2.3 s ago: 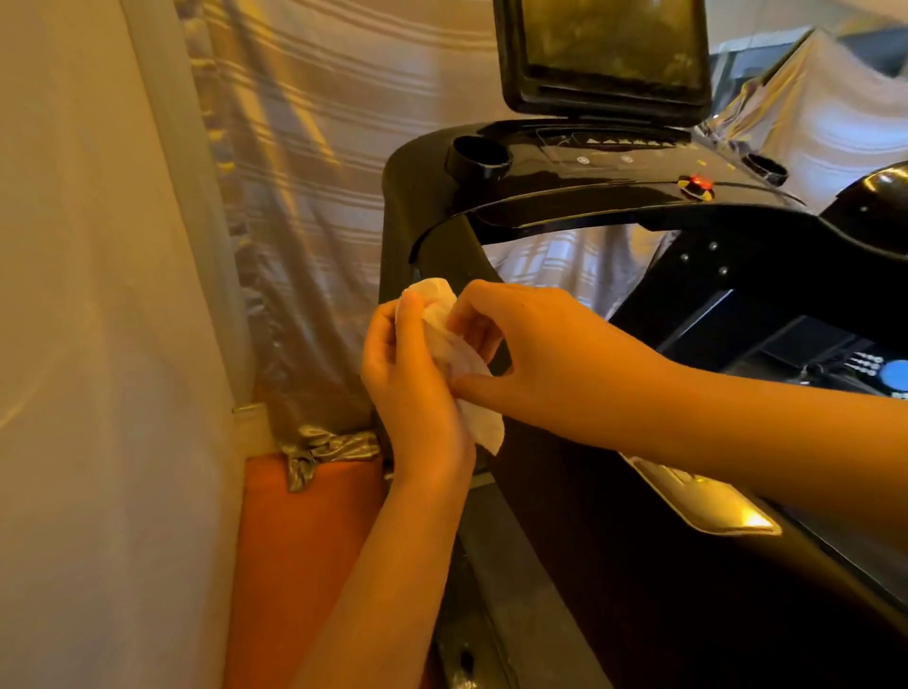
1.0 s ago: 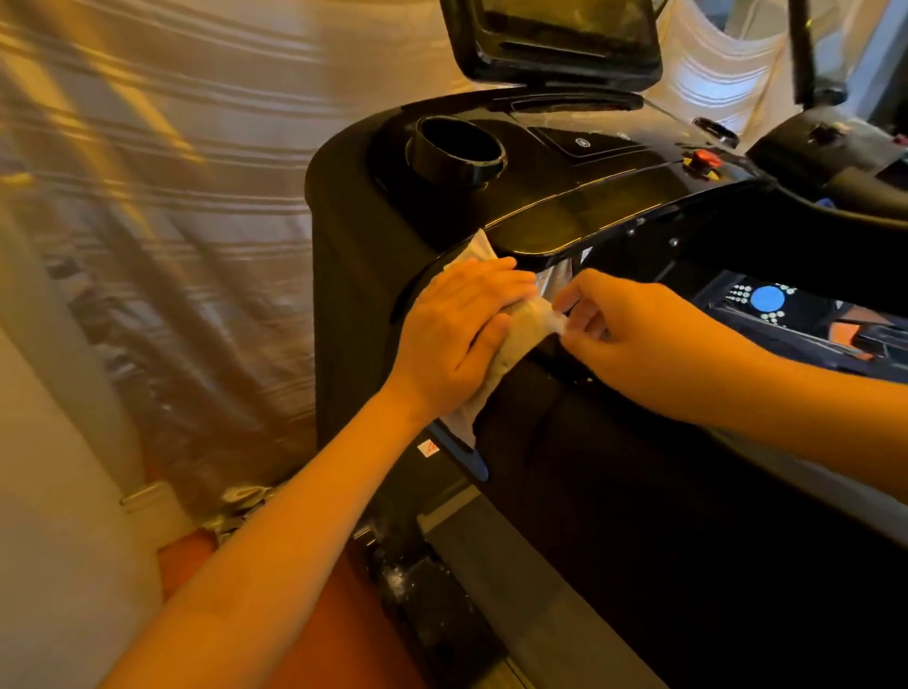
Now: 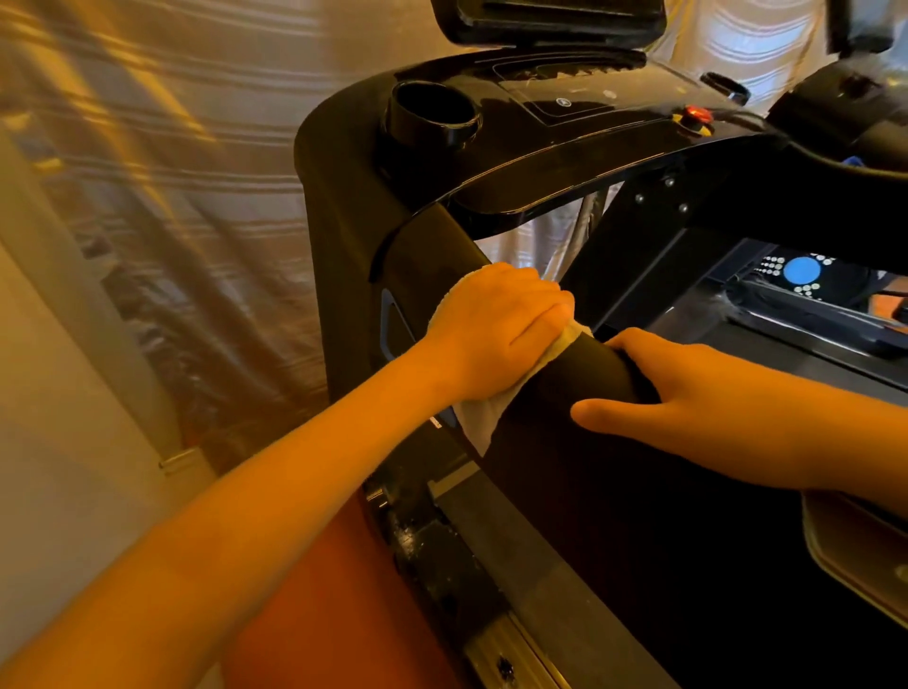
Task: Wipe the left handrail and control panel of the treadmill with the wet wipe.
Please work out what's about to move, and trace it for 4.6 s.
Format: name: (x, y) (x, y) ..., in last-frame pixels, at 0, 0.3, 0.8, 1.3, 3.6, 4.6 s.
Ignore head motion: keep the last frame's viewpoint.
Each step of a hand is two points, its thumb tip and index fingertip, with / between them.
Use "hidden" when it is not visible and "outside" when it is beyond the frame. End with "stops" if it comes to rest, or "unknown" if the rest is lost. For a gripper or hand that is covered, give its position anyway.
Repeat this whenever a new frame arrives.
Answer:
white wet wipe: (497, 372) (511, 374) (524, 383) (507, 363) (432, 403) (428, 414)
left hand: (563, 298)/(545, 330) (571, 298)/(553, 347) (589, 310)/(576, 354) (566, 289)/(532, 326) (418, 337)/(419, 328) (399, 357)/(428, 366)
right hand: (559, 404)/(576, 370) (578, 403)/(573, 371) (566, 397)/(573, 368) (567, 398)/(578, 381) (564, 406)/(602, 399) (557, 398)/(598, 392)

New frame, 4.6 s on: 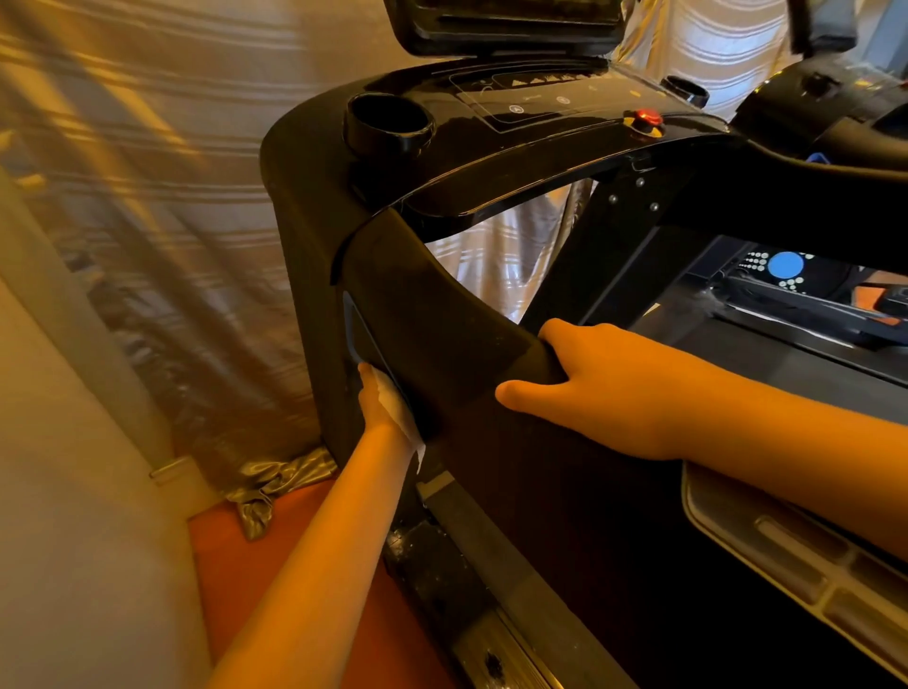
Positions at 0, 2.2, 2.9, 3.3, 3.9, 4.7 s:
white wet wipe: (397, 412) (444, 310) (498, 401) (647, 517) (468, 370) (534, 420)
left hand: (365, 357)/(398, 366) (474, 285)/(426, 239) (517, 329)/(527, 347) (709, 440)/(656, 434) (500, 315)/(483, 339) (562, 358)/(556, 355)
right hand: (485, 386)/(533, 381) (486, 362)/(532, 370) (567, 402)/(580, 383) (694, 551)/(677, 458) (718, 590)/(710, 460) (709, 570)/(708, 466)

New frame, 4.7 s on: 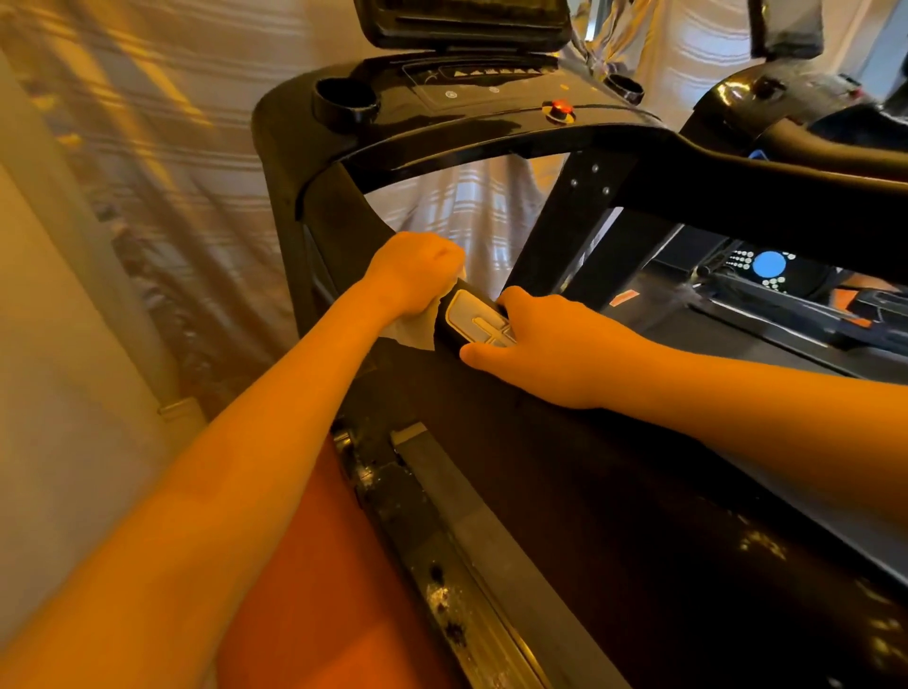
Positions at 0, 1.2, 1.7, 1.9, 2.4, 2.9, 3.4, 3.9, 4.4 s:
white wet wipe: (420, 310) (413, 354) (413, 371) (414, 377) (414, 390) (477, 467) (459, 446) (527, 517) (575, 543)
left hand: (438, 265)/(439, 266) (408, 302)/(373, 275) unknown
right hand: (453, 345)/(489, 313) (458, 346)/(489, 321) (454, 348)/(490, 316) (455, 352)/(488, 317) (453, 351)/(487, 312) (457, 348)/(489, 314) (498, 354)/(498, 312) (583, 402)/(557, 337) (598, 413)/(567, 347)

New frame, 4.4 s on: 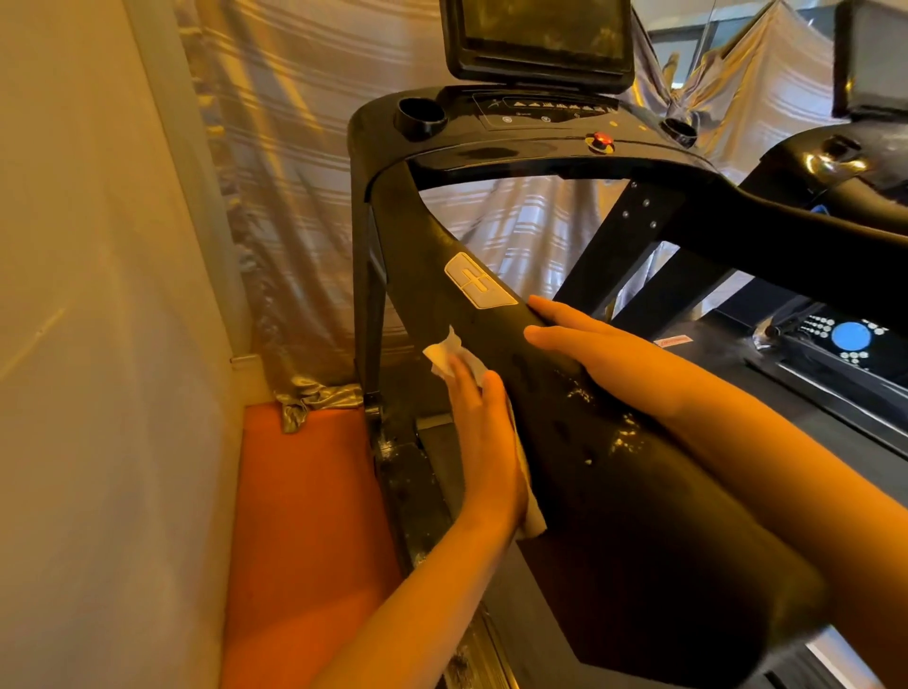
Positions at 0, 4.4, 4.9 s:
white wet wipe: (494, 429) (547, 419) (558, 443)
left hand: (492, 363)/(457, 334) (610, 358)/(615, 364) (615, 371)/(635, 381)
right hand: (516, 326)/(519, 293) (747, 461)/(745, 447) (689, 468)/(685, 455)

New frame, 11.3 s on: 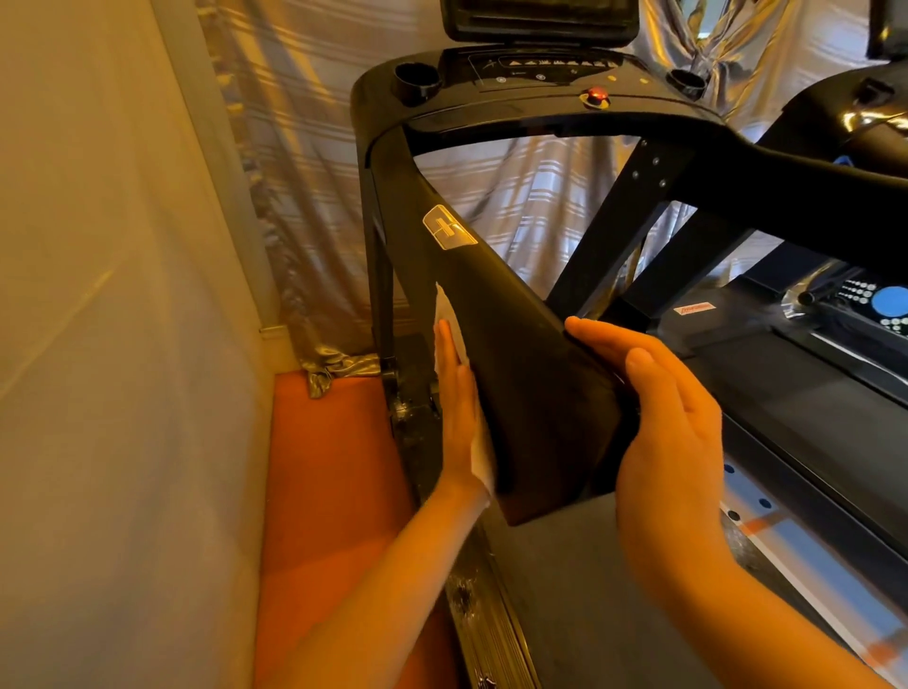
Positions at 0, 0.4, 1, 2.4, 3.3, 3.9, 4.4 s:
white wet wipe: hidden hidden (562, 560) (612, 446) (543, 506) (617, 449) (584, 451)
right hand: (641, 348)/(586, 327) (633, 347)/(579, 335) (654, 503)/(639, 440) (664, 398)/(637, 354) (583, 483)/(572, 459) (682, 411)/(652, 367) (578, 332)/(560, 294)

